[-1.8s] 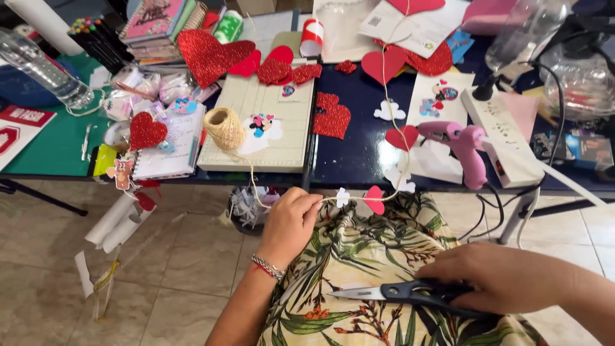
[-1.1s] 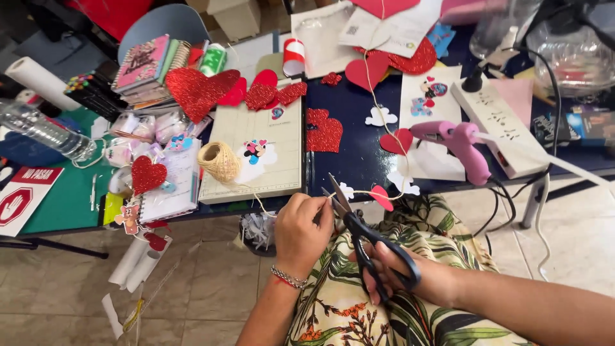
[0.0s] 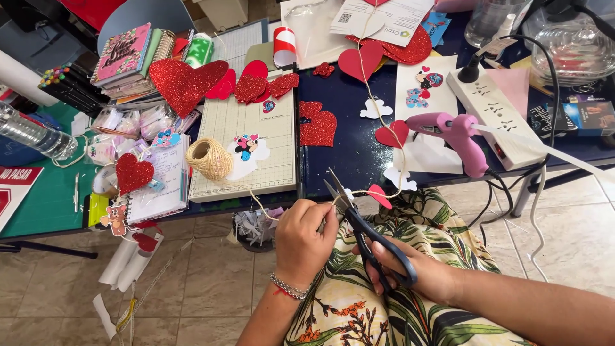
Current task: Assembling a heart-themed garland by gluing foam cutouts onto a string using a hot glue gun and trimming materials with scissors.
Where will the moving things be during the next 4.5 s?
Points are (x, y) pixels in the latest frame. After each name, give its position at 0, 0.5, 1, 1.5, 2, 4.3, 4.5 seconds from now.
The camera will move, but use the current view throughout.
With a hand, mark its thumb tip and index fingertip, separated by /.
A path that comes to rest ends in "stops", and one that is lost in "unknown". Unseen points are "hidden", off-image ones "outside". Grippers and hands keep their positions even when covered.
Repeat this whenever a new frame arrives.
black-handled scissors: (363, 228) (365, 229) (379, 213) (390, 199) (382, 217) (370, 157) (376, 156)
garland of red hearts and cartoon cutouts: (393, 135) (389, 134) (368, 121) (368, 121) (368, 121) hidden (161, 41)
ball of beige twine: (209, 158) (209, 158) (209, 158) (209, 158) (205, 135) (202, 149) (202, 149)
left hand: (331, 207)/(329, 209) (328, 207)/(327, 208) (252, 195)/(249, 189) (232, 167)/(183, 144) (225, 142)/(197, 125) unknown
right hand: (376, 245)/(352, 252) (372, 251)/(363, 258) (400, 239)/(369, 240) (415, 218)/(382, 228) (408, 251)/(377, 241) (382, 187)/(402, 162) (395, 176)/(407, 165)

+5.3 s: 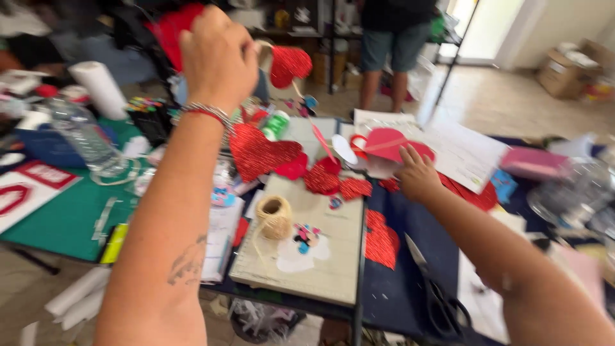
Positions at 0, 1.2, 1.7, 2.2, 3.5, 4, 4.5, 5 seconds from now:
black-handled scissors: (433, 291) (433, 291) (433, 291) (433, 291) (433, 291) (433, 291) (433, 291) (424, 273)
garland of red hearts and cartoon cutouts: (312, 115) (249, 163) (249, 175) (240, 185) stops
red foam heart with one glitter side: (381, 243) (381, 243) (381, 243) (381, 243) (378, 246) (390, 249) (401, 276) (366, 281)
left hand: (256, 43)/(245, 45) (135, 270)/(141, 273) (140, 272)/(141, 274) (161, 283)/(149, 271) (298, 327)/(298, 311) (290, 337)/(289, 321) (390, 285)/(382, 255) (358, 294)/(355, 271)
right hand: (399, 183)/(393, 175) (287, 105)/(280, 101) (357, 109)/(347, 103) (558, 195)/(535, 178) (378, 253)/(384, 226) (392, 247)/(392, 229) (434, 288)/(434, 251) (414, 306)/(416, 281)

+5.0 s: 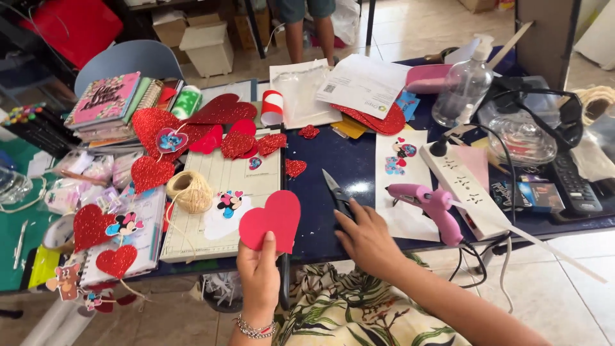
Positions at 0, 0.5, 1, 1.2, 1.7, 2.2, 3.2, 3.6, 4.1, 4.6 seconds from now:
black-handled scissors: (342, 202) (322, 205) stops
red foam heart with one glitter side: (270, 222) (338, 235) (381, 220) (379, 223) (372, 217) stops
pink hot glue gun: (432, 204) (432, 204) (428, 203) (442, 199) (422, 193) (402, 189) (401, 187) (400, 190) (400, 211) (396, 195)
left hand: (269, 235)/(267, 217) (338, 249)/(307, 220) (370, 229)/(364, 190) (370, 238)/(368, 218) (380, 251)/(372, 226) (383, 261)/(370, 229) (386, 264)/(371, 229) stops
right hand: (337, 232)/(336, 211) (383, 263)/(394, 259) (420, 230)/(426, 217) (436, 228)/(432, 217) (427, 214)/(424, 216) (409, 206)/(417, 210) (410, 202)/(415, 209) (411, 205)/(419, 214) (417, 228)/(432, 237) (411, 208)/(425, 220)

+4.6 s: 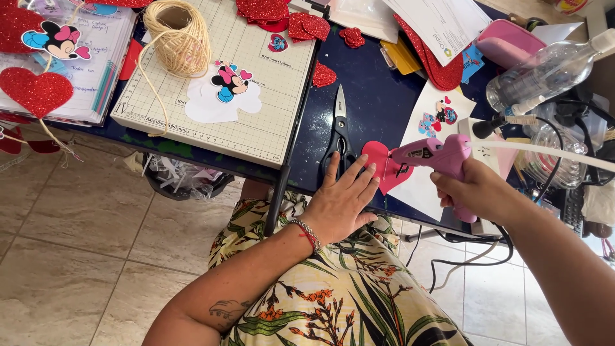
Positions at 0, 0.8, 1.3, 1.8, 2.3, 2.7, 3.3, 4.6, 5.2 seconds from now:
ball of beige twine: (178, 37) (178, 37) (178, 37) (178, 37) (178, 37) (178, 37) (178, 37) (192, 26) (197, 24)
pink hot glue gun: (442, 159) (444, 186) (447, 192) (498, 175) (484, 181) (490, 188) stops
left hand: (379, 220)/(379, 179) (379, 219)/(379, 178) (378, 217)/(378, 178) (381, 223)/(387, 176) (216, 138)/(209, 116) (207, 115)/(205, 90) (279, 173)/(293, 148) (206, 41)/(194, 10) (205, 2)/outside
right hand: (434, 176)/(441, 194) (435, 206)/(442, 222) (438, 214)/(446, 229) (470, 190)/(469, 175) (454, 188)/(458, 196) (449, 222)/(462, 206) (292, 158)/(280, 162) unknown

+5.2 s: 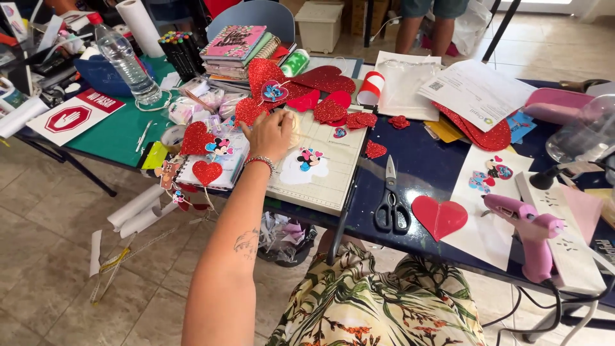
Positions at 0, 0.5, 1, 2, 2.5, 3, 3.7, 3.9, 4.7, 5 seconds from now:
left hand: (291, 116)/(287, 114) (391, 264)/(431, 229) (414, 269)/(437, 253) (413, 257)/(414, 269) (411, 257)/(412, 266) (412, 262)/(414, 272) (418, 262)/(420, 264) (417, 261)/(420, 264) (417, 260)/(427, 257) (419, 261)/(429, 259)

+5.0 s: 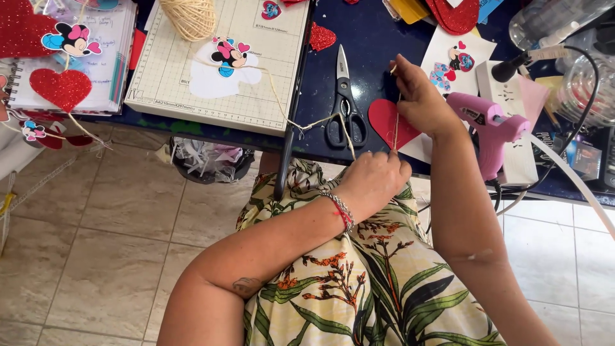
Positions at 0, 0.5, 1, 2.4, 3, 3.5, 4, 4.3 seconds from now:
left hand: (387, 171)/(397, 168) (394, 162)/(401, 133) (399, 161)/(396, 132) (404, 165)/(411, 98) (404, 164)/(413, 97) (403, 164)/(415, 96) (403, 164)/(415, 96) (403, 166)/(421, 88)
right hand: (404, 106)/(399, 58) (402, 109)/(398, 58) (405, 110)/(400, 57) (424, 148)/(416, 128) (417, 139)/(405, 131) (418, 149)/(406, 145) (421, 152)/(411, 146) (418, 150)/(428, 118)

